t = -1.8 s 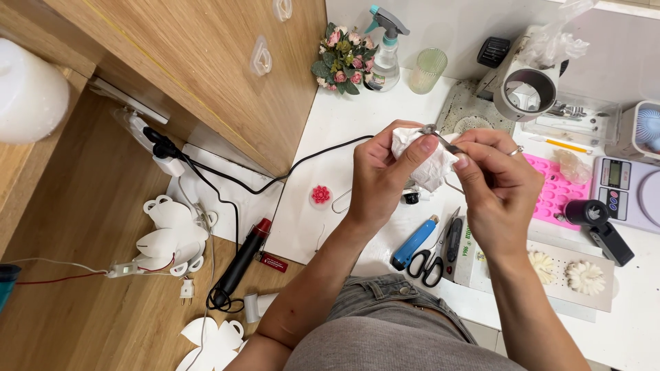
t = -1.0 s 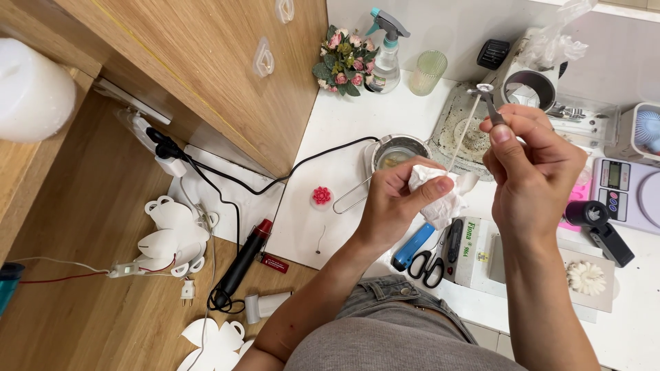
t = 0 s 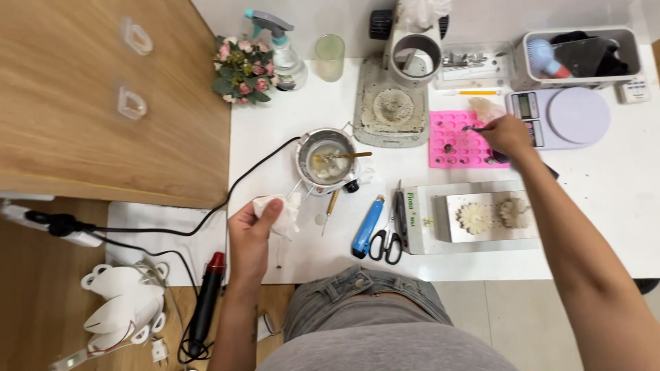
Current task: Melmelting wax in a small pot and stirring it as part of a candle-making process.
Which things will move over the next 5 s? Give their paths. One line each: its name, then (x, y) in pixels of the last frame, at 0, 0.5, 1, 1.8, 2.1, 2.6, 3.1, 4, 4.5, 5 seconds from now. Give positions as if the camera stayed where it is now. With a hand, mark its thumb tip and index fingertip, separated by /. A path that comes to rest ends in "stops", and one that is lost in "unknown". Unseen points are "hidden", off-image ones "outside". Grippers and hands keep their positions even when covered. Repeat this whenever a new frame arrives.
crumpled white tissue: (278, 214) (285, 212) (292, 211) (271, 208) (267, 214) (279, 212) (287, 211) (291, 216) stops
curved metal tweezers: (478, 129) (475, 133) (482, 124) (351, 221) stops
gold stirring spoon: (353, 156) (353, 156) (353, 156) (353, 156) (342, 157) (332, 149) (340, 161) (329, 144) (343, 157) (344, 174)
left hand: (278, 202)/(283, 202) (280, 199)/(286, 197) (289, 199)/(295, 197) (251, 206)/(263, 191) (263, 207)/(264, 203) (292, 212)/(279, 199) (298, 212)/(285, 198) (300, 214)/(288, 199) stops
right hand: (483, 134)/(486, 133) (482, 134)/(477, 142) (491, 129)/(495, 129) (354, 203)/(369, 187) (359, 147)/(368, 138) (352, 139)/(349, 137) (357, 146)/(358, 149) (356, 138)/(350, 133) (371, 148)/(374, 150) (371, 161)/(366, 164)

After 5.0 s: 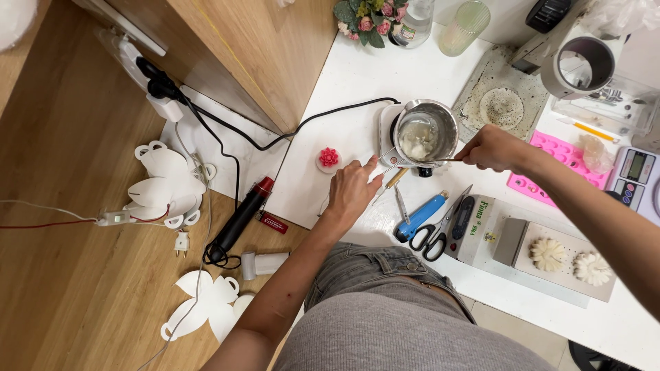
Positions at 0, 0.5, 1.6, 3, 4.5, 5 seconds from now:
gold stirring spoon: (439, 160) (453, 140) (456, 131) (451, 142) stops
left hand: (381, 178)/(375, 158) (382, 178)/(376, 158) (382, 179)/(374, 159) (382, 180)/(372, 160) (382, 179)/(374, 159) (371, 168)/(361, 162)
right hand: (469, 159)/(460, 160) (474, 142)/(463, 143) (464, 136)/(464, 132) (474, 128)/(465, 134) stops

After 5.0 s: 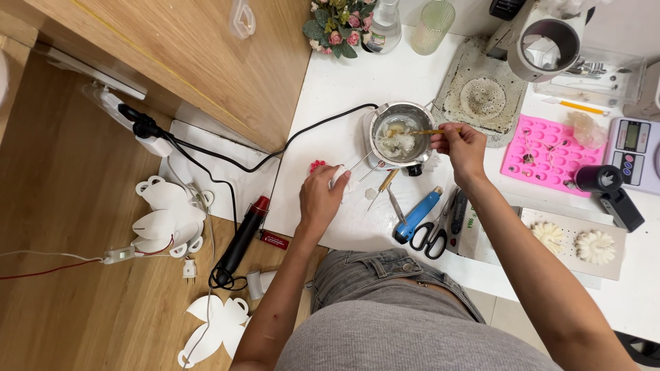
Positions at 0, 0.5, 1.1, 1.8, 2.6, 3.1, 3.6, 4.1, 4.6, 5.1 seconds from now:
crumpled white tissue: (339, 178) (321, 174) (324, 164) (308, 167) (322, 166) (371, 143) (393, 154) (399, 154) (378, 152) (350, 191)
curved metal tweezers: (397, 205) (397, 205) (398, 205) (396, 135) (423, 139) (410, 154) (420, 153) (433, 149) (453, 130) (421, 164)
left hand: (349, 174)/(340, 169) (325, 162)/(321, 162) (310, 150)/(314, 171) (301, 158)/(300, 164) (315, 155)/(314, 160) (353, 138)/(366, 135) (397, 150)/(402, 144) (401, 151)/(408, 146) (381, 150)/(388, 144) (355, 183)/(355, 183)
right hand: (449, 124)/(440, 127) (448, 138)/(472, 128) (405, 213)/(404, 209) (413, 141)/(410, 135) (436, 135)/(430, 129) (425, 159)/(414, 159) (428, 163)/(420, 157) (434, 157)/(425, 150) (456, 143)/(450, 132) (436, 174)/(424, 160)

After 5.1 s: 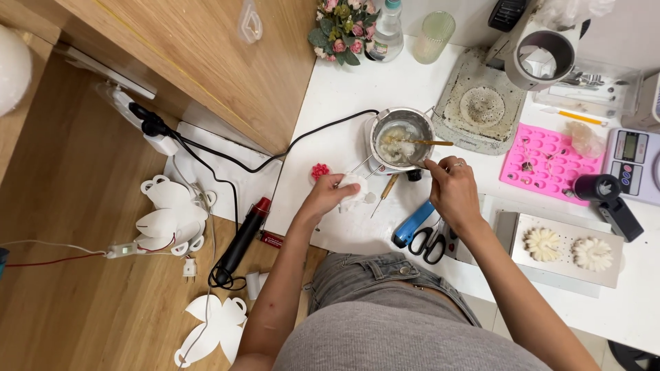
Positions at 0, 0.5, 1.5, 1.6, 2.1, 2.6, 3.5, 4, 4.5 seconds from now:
crumpled white tissue: (353, 192) (361, 189) (350, 189) (360, 178) (384, 176) (403, 176) (407, 173) (412, 173) (404, 168)
curved metal tweezers: (423, 164) (423, 159) (415, 161) (405, 169) (408, 169) (429, 154) (431, 160) (447, 150) (428, 162)
candle wick with metal tab: hidden hidden (401, 151) (392, 154) (390, 155) (409, 144) (410, 145) (429, 140) (406, 148)
left hand: (358, 184)/(358, 184) (370, 186)/(369, 187) (357, 182)/(356, 178) (362, 177)/(363, 171) (392, 171)/(394, 163) (404, 174)/(408, 168) (413, 170)/(412, 160) (416, 171)/(416, 162) (416, 166)/(408, 157)
right hand: (438, 175)/(426, 161) (446, 169)/(426, 158) (424, 173)/(418, 179) (412, 179)/(406, 183) (414, 179)/(411, 184) (435, 165)/(431, 167) (439, 172)/(434, 171) (453, 162)/(448, 163) (438, 172)/(436, 173)

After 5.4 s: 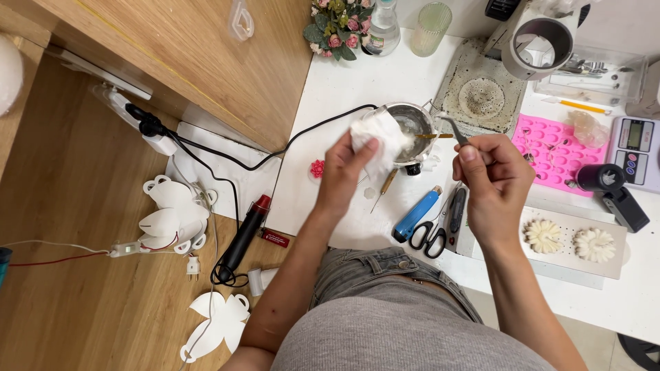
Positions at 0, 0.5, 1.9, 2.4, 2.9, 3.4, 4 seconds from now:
crumpled white tissue: (379, 139) (394, 170) (405, 153) (409, 169) (409, 173) (401, 163) (411, 166)
curved metal tweezers: (459, 137) (443, 148) (452, 147) (433, 153) (447, 137) (436, 159) (451, 148)
candle wick with metal tab: (435, 128) (421, 142) (426, 148) (414, 140) (424, 132) (410, 146) (425, 136)
left hand: (381, 145)/(387, 132) (413, 152)/(425, 148) (391, 153)/(399, 125) (401, 158)/(417, 149) (415, 168)/(424, 162) (415, 162)/(413, 156) (426, 165)/(427, 160)
right hand: (466, 148)/(464, 151) (452, 158)/(447, 163) (462, 158)/(457, 161) (444, 162)/(442, 166) (456, 149)/(454, 152) (448, 170)/(446, 171) (461, 155)/(462, 156)

